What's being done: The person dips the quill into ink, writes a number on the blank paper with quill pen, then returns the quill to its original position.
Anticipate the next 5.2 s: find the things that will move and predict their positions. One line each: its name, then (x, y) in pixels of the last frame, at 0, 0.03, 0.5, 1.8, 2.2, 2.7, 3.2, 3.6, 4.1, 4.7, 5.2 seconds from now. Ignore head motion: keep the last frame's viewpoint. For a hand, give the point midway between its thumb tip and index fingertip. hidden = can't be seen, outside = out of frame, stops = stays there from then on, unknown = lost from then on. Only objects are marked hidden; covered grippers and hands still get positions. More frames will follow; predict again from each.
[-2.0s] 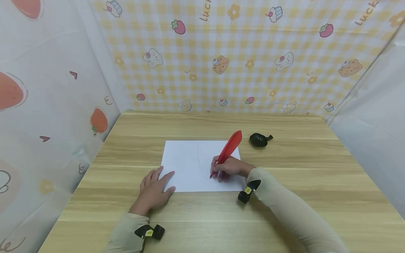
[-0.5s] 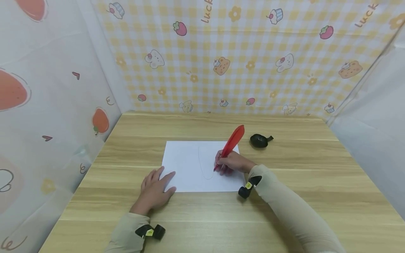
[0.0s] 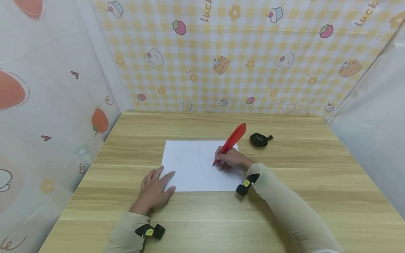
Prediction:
red feather quill pen: (230, 143) (230, 143) (230, 142) (225, 142) (223, 144) (222, 146) (222, 146) (221, 147) (221, 148) (221, 147) (224, 144)
right hand: (214, 159) (214, 158) (213, 156) (208, 153) (206, 153) (205, 154) (204, 155) (202, 156) (202, 159) (202, 158) (204, 155)

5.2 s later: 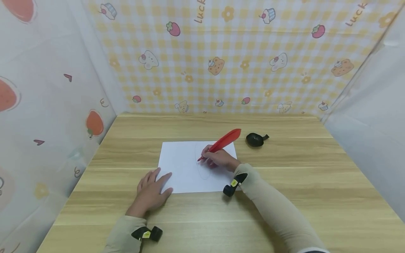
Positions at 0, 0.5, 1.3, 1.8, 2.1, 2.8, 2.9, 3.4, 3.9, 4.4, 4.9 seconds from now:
red feather quill pen: (220, 144) (228, 143) (248, 142) (267, 141) (275, 141) (278, 141) (279, 142) (277, 146) (275, 153) (270, 158) (271, 157)
right hand: (200, 156) (207, 154) (227, 150) (242, 145) (252, 141) (260, 136) (261, 136) (265, 137) (267, 141) (265, 143) (265, 144)

